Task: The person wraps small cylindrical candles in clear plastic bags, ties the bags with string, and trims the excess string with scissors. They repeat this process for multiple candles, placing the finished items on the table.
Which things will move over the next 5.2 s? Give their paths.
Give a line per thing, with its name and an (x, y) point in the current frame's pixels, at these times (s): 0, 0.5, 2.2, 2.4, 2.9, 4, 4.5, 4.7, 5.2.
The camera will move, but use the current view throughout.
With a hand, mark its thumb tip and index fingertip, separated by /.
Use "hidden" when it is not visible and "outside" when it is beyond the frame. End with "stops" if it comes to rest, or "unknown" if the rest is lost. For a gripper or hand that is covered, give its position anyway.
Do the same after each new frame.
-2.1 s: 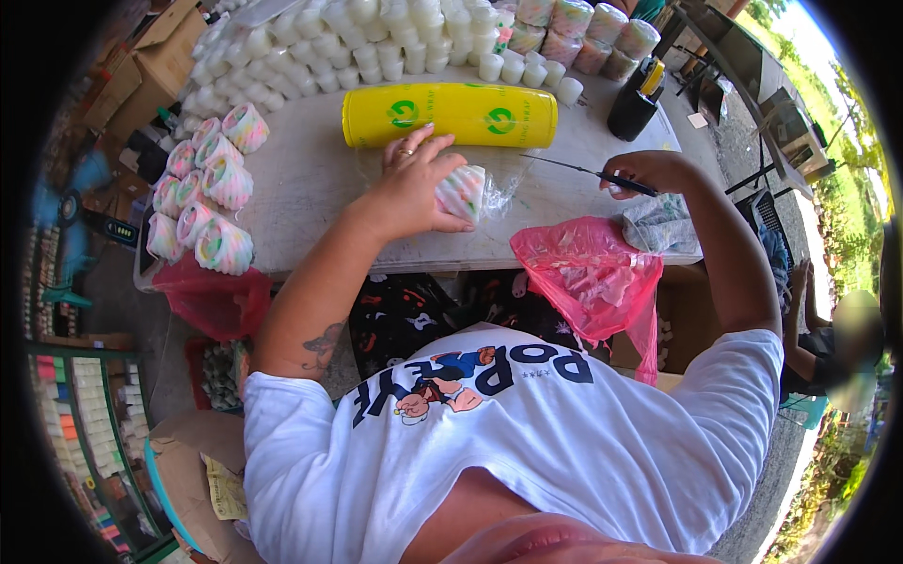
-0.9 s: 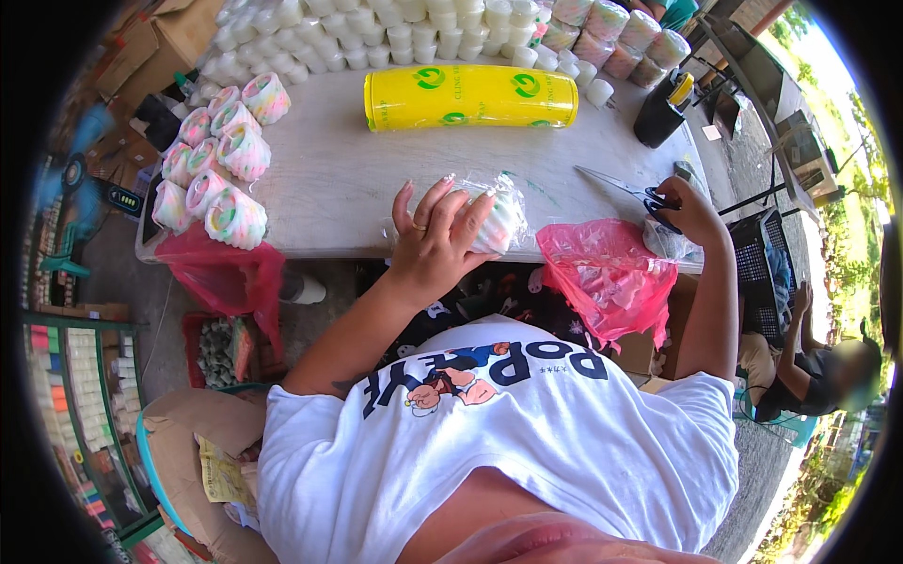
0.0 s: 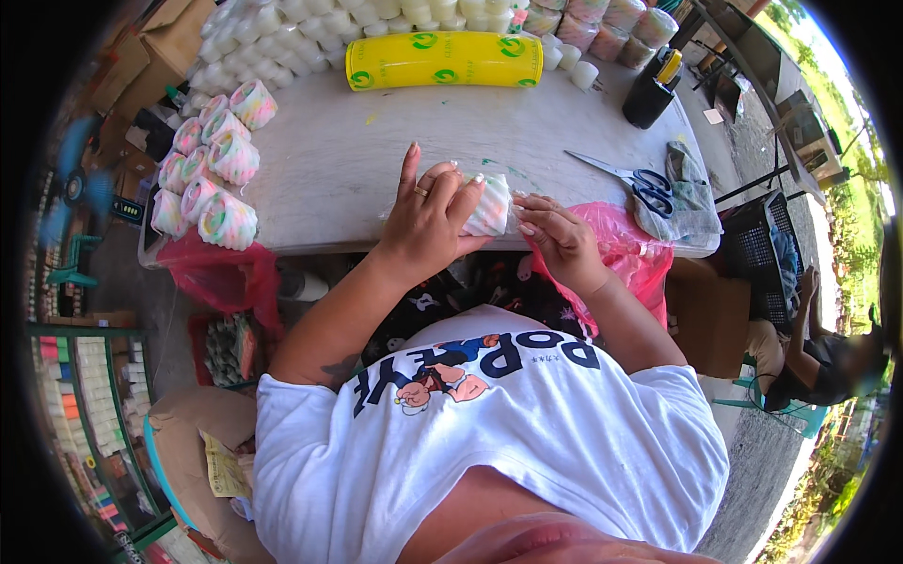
pastel striped candle in clear wrap: (483, 204) (469, 193) (486, 166) (474, 186) (487, 171) (514, 196) (488, 183) (492, 170) (493, 168)
left hand: (480, 235)/(479, 185) (471, 230)/(487, 151) (405, 128)/(426, 117) (410, 126)/(425, 116) (432, 126)/(434, 121) (481, 146)/(481, 136) (485, 166)/(483, 160) (481, 158)/(475, 152) (489, 143)/(481, 138)
right hand: (526, 226)/(521, 216) (499, 208)/(500, 183) (511, 263)/(569, 163) (590, 227)/(556, 142) (559, 245)/(545, 145) (542, 258)/(560, 156) (486, 230)/(499, 147) (477, 206)/(514, 138) (650, 196)/(647, 181)

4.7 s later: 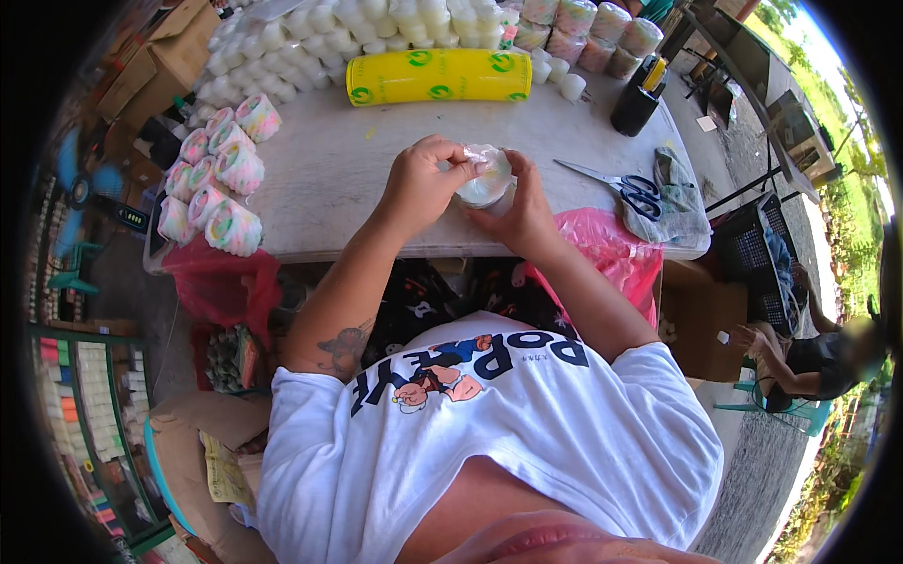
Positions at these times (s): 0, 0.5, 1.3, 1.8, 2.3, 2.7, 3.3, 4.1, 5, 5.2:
pastel striped candle in clear wrap: (484, 180) (485, 178) (481, 179) (480, 174) (481, 173) (482, 175) (493, 171) (490, 173) (497, 209) (490, 202)
black-handled scissors: (615, 182) (614, 183) (544, 166) (560, 151) (610, 168) stops
small crumpled scrap of clear film: hidden hidden hidden (447, 111) (365, 156) stops
left hand: (473, 168)/(467, 163) (480, 154)/(473, 150) (485, 146)/(480, 141) (440, 116)/(437, 109) (488, 199)/(479, 162) (491, 204)/(479, 173) (502, 204)/(483, 169) (508, 200)/(468, 141) (485, 218)/(483, 195) (476, 194)/(469, 184)
right hand: (471, 215)/(504, 149) (639, 201)/(636, 186) (567, 187)/(571, 160) (577, 175)/(594, 155) (648, 118)/(651, 122) (648, 85)/(644, 94) (524, 146)/(519, 151) (490, 157)/(526, 120) (504, 258)/(487, 179) (496, 247)/(483, 173)

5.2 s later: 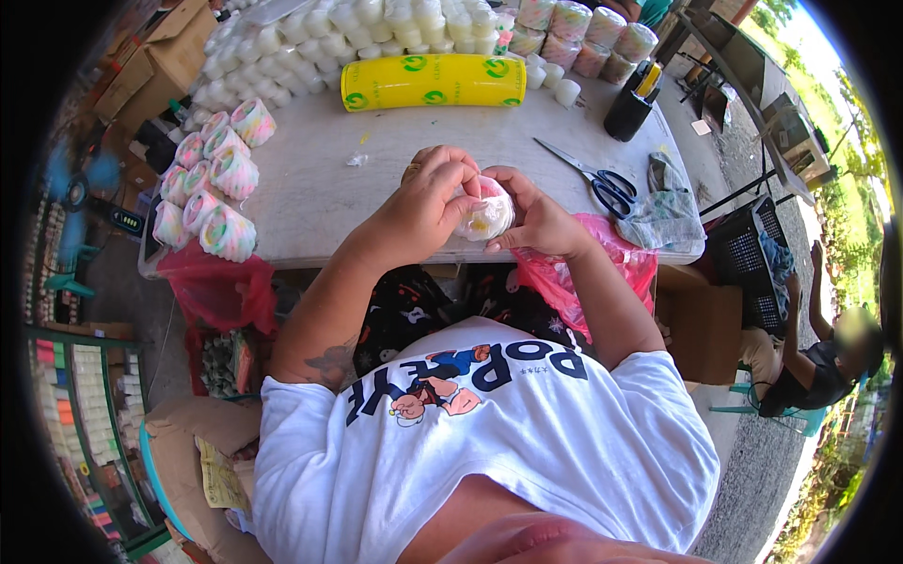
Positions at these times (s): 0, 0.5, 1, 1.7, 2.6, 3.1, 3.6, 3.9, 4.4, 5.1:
pastel striped candle in clear wrap: (484, 209) (484, 199) (488, 199) (496, 206) (508, 176) (504, 184) (504, 208) (480, 190) (471, 183) (485, 184)
left hand: (470, 201)/(463, 191) (480, 177)/(482, 161) (495, 205)/(496, 162) (504, 195)/(503, 172) (463, 129)/(470, 129) (470, 127)/(470, 125) (504, 167)/(499, 164) (481, 168)/(471, 168) (466, 149)/(465, 149) (474, 149)/(471, 152)
right hand: (490, 254)/(477, 180) (506, 190)/(508, 159) (515, 184)/(501, 159) (512, 172)/(505, 165) (500, 263)/(566, 164) (593, 186)/(506, 156) (582, 192)/(497, 158) (461, 219)/(494, 162) (651, 94)/(650, 110) (586, 133)/(586, 137)

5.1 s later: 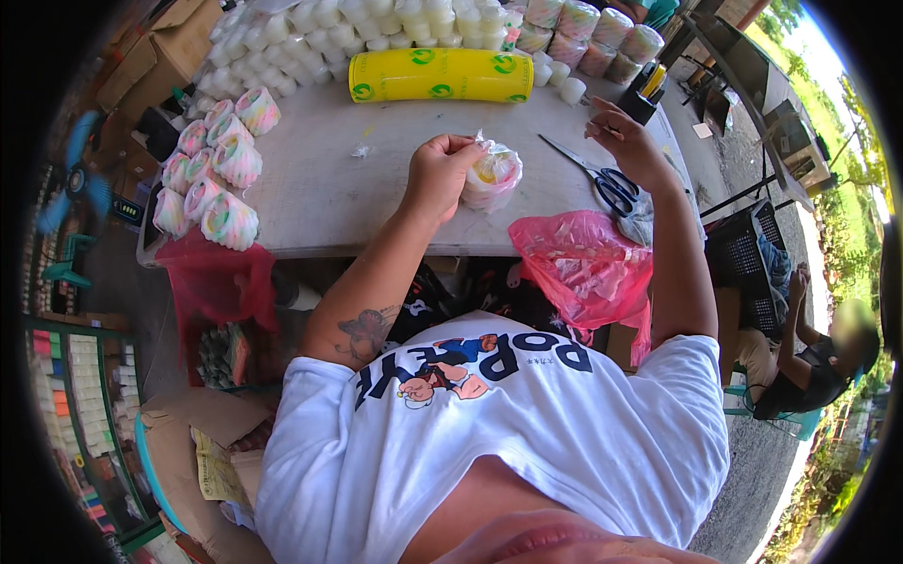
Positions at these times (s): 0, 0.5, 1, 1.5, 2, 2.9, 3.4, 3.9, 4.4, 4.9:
pastel striped candle in clear wrap: (490, 178) (492, 178) (495, 183) (490, 181) (490, 180) (495, 154) (495, 154) (489, 178) (582, 69) (606, 60)
black-handled scissors: (595, 173) (595, 173) (595, 173) (593, 172) (592, 159) (603, 150) (595, 158) stops
left hand: (480, 143)/(476, 146) (481, 144)/(483, 144) (485, 146)/(485, 147) (487, 145)/(493, 130) (486, 143)/(502, 127) (536, 207)/(550, 197) (568, 309)/(590, 295) (489, 229)/(446, 139) (475, 236)/(443, 160) (476, 234)/(466, 186)
right hand: (591, 131)/(591, 134) (497, 159)/(501, 147) (495, 164)/(508, 133) (616, 202)/(620, 192) (604, 189)/(609, 161) (606, 169)/(618, 155) (680, 157)/(673, 142) (489, 211)/(493, 144) (578, 78)/(605, 50) (594, 58)/(626, 41)

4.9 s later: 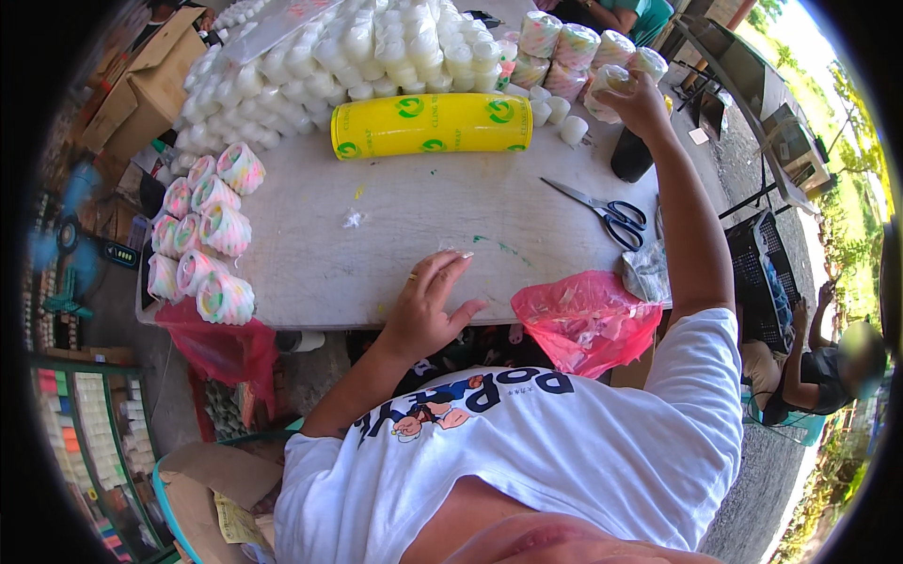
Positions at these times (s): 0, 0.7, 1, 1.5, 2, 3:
pastel striped candle in clear wrap: (610, 93) (595, 98) (594, 106) stops
black-handled scissors: (601, 210) (601, 210) (601, 210) (601, 210) (593, 224) (379, 240)
black tape dispenser with yellow tape: (634, 148) (634, 148) (642, 138) (652, 167) (659, 174) (615, 192)
left hand: (478, 304)/(466, 258) (476, 302)/(470, 266) (475, 302)/(470, 268) (486, 290)/(480, 257) (598, 262)/(600, 215) (372, 272)/(362, 242)
right hand: (597, 91)/(629, 69) (575, 100)/(624, 84) (619, 116)/(677, 117) (642, 159)/(659, 157) (640, 184)/(660, 183) (420, 232)/(403, 208)

